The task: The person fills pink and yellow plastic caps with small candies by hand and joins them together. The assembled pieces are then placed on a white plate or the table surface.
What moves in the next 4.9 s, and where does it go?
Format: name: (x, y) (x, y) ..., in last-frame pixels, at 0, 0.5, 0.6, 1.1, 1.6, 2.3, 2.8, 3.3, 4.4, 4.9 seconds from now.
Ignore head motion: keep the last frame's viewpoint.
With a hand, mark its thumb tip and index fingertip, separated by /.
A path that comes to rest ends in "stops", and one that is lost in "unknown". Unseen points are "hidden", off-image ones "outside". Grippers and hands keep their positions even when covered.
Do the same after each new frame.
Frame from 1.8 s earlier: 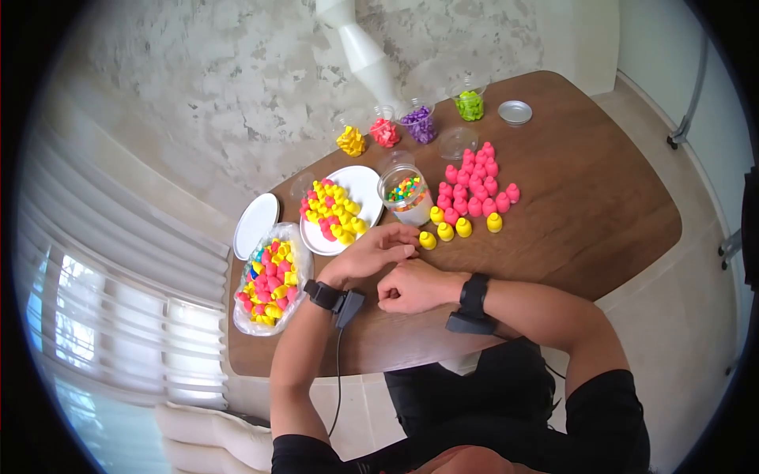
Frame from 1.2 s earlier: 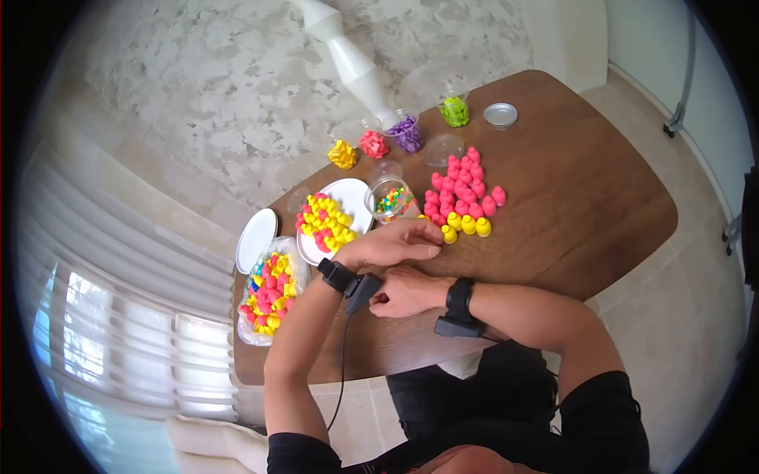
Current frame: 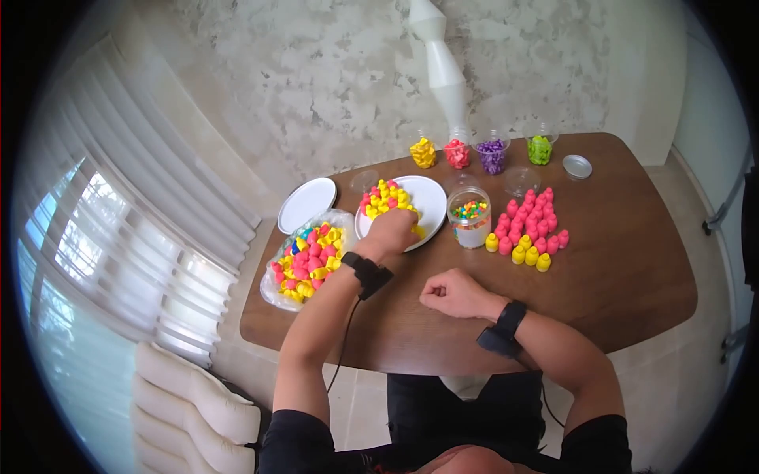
yellow plastic capsule: (417, 231) (430, 261) (436, 261) (438, 257) (440, 257) (456, 200) (428, 222) (436, 255) (442, 260) (492, 251)
left hand: (417, 238)/(413, 224) (429, 268)/(423, 258) (438, 273)/(431, 262) (438, 267)/(433, 258) (441, 266)/(438, 255) (463, 204)/(455, 194) (430, 224)/(430, 220) (434, 260)/(431, 252) (442, 271)/(444, 258) (484, 266)/(488, 252)
right hand: (424, 300)/(427, 300) (443, 261)/(448, 254) (439, 263)/(444, 255) (436, 256)/(440, 255) (444, 246)/(443, 251) (435, 263)/(442, 262) (446, 248)/(448, 245) (440, 251)/(436, 251) (424, 309)/(436, 308) (427, 308)/(432, 306)

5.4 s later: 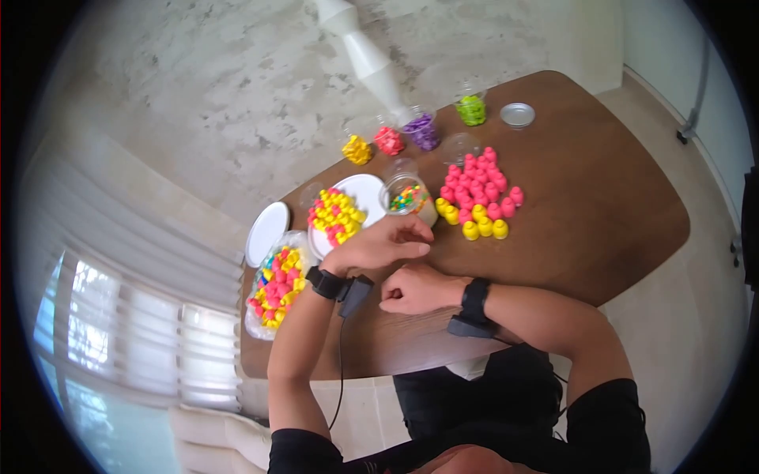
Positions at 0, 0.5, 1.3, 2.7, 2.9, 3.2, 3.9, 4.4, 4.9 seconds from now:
yellow plastic capsule: (347, 243) (345, 242) (389, 255) (385, 191) (377, 196) (372, 244) (396, 251) (395, 244) (385, 246)
left hand: (424, 248)/(428, 238) (349, 246)/(337, 246) (386, 265)/(381, 255) (389, 196)/(381, 182) (385, 199)/(378, 187) (378, 252)/(370, 237) (385, 267)/(374, 247) (380, 261)/(371, 245) (379, 260)/(375, 246)
right hand: (385, 305)/(394, 304) (381, 301)/(388, 298) (380, 265)/(391, 259) (382, 265)/(388, 264) (382, 260)/(391, 263) (388, 244)/(391, 247) (386, 258)/(385, 249) (382, 259)/(392, 264) (379, 274)/(390, 278)

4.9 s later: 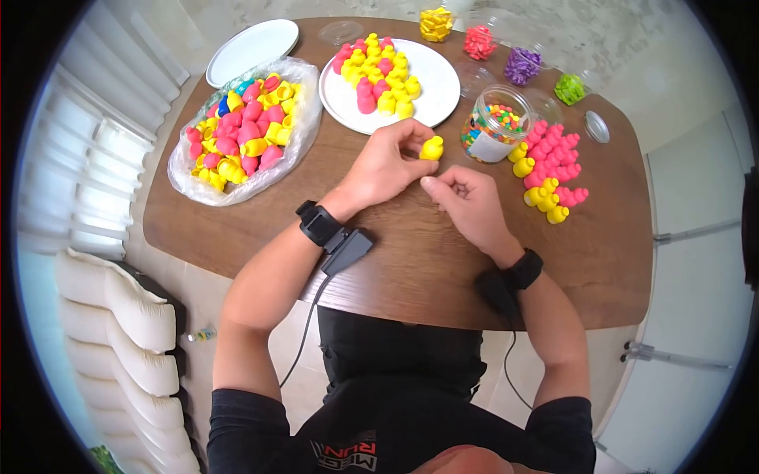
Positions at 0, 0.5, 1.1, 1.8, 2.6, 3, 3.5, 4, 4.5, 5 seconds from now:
yellow plastic capsule: (432, 148) (421, 161) (498, 179) (513, 171) stops
pink plastic capsule: (366, 103) (366, 103) (366, 103) (366, 103) (450, 160) (449, 171) (451, 171) (432, 112) (471, 90) (443, 172)
left hand: (434, 165)/(434, 144) (425, 177)/(428, 148) (503, 174)/(501, 171) (346, 104)/(344, 87) (453, 175)/(454, 156) (451, 188)/(446, 177) (454, 183)/(454, 167) (461, 117)/(457, 109) (497, 106)/(498, 91) (443, 189)/(447, 167)
right hand: (427, 182)/(433, 195) (420, 215)/(438, 220) (425, 227)/(434, 228) (460, 168)/(462, 182) (458, 170)/(464, 165) (443, 172)/(452, 172) (469, 156)/(462, 161) (461, 166)/(462, 167) (472, 172)/(473, 171) (440, 180)/(450, 176)

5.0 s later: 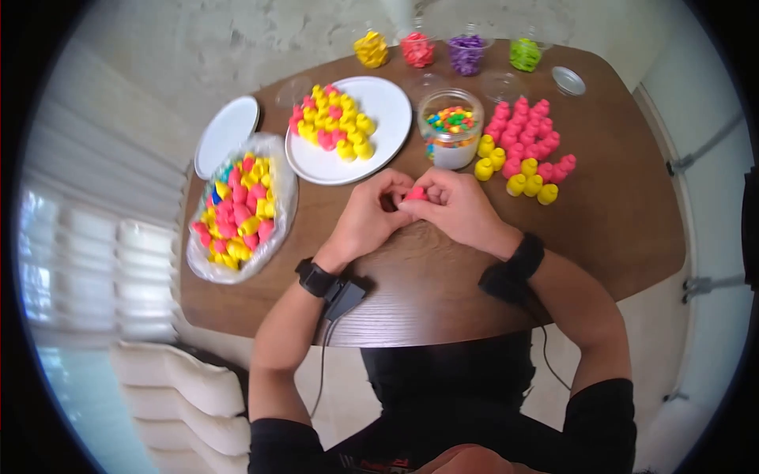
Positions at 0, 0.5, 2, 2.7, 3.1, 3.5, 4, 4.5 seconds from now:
pink plastic capsule: (415, 194) (414, 199) (382, 193) (453, 180) (483, 186) (500, 171) stops
left hand: (417, 213)/(414, 190) (406, 212)/(403, 183) (391, 206)/(390, 187) (456, 190)/(456, 179) (493, 181)/(485, 171) (383, 122)/(381, 121) (341, 155)/(329, 142) (383, 170)/(369, 154)
right hand: (409, 205)/(419, 198) (406, 202)/(405, 189) (409, 219)/(431, 218) (426, 245)/(431, 244) (418, 232)/(420, 228) (428, 198)/(433, 211) (429, 200)/(437, 210) (426, 195)/(430, 199)

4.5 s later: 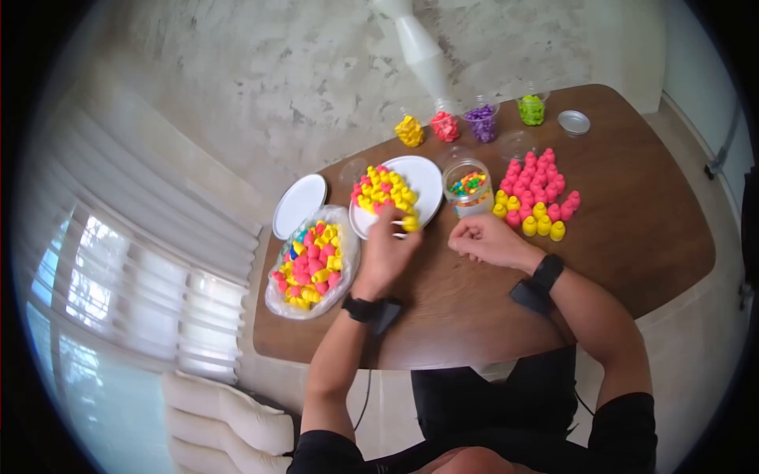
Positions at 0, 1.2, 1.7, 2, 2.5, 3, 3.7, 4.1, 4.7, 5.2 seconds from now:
yellow plastic capsule: (409, 223) (452, 247) (418, 222) (445, 176) (429, 197) (451, 245) (454, 250) (453, 249) (439, 246) (442, 245)
left hand: (419, 228)/(409, 217) (457, 254)/(450, 243) (425, 226)/(422, 211) (452, 182)/(444, 165) (440, 204)/(428, 189) (450, 256)/(445, 241) (444, 260)/(433, 240) (446, 255)/(434, 233) (438, 255)/(433, 243) (447, 254)/(445, 240)
right hand: (450, 244)/(456, 247) (451, 237)/(453, 239) (446, 248)/(450, 247) (445, 252)/(452, 250) (447, 248)/(455, 245) (444, 250)/(449, 243) (447, 249)/(449, 244) (444, 254)/(444, 246) (440, 264)/(453, 262) (442, 300)/(450, 297)

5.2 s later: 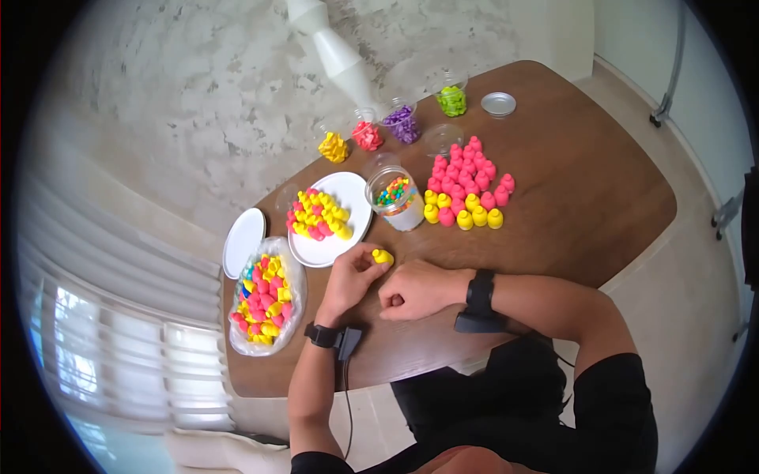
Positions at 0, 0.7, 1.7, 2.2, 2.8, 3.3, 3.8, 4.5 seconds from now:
yellow plastic capsule: (382, 256) (445, 229) (449, 220) stops
yellow plastic capsule: (344, 232) (344, 232) (344, 232) (344, 232) (333, 252) (378, 274) (391, 255) (370, 253)
left hand: (386, 264)/(382, 252) (444, 246)/(442, 239) (506, 238)/(506, 210) (333, 208)/(329, 205) (341, 259)/(331, 251) (390, 284)/(380, 275) (397, 266)/(387, 254) (373, 261)/(366, 245)
right hand: (389, 313)/(397, 307) (387, 308)/(388, 300) (385, 300)/(385, 302) (380, 306)/(387, 301) (374, 268)/(382, 266) (380, 284)/(389, 270) (386, 257)/(399, 255) (382, 237)/(380, 241)

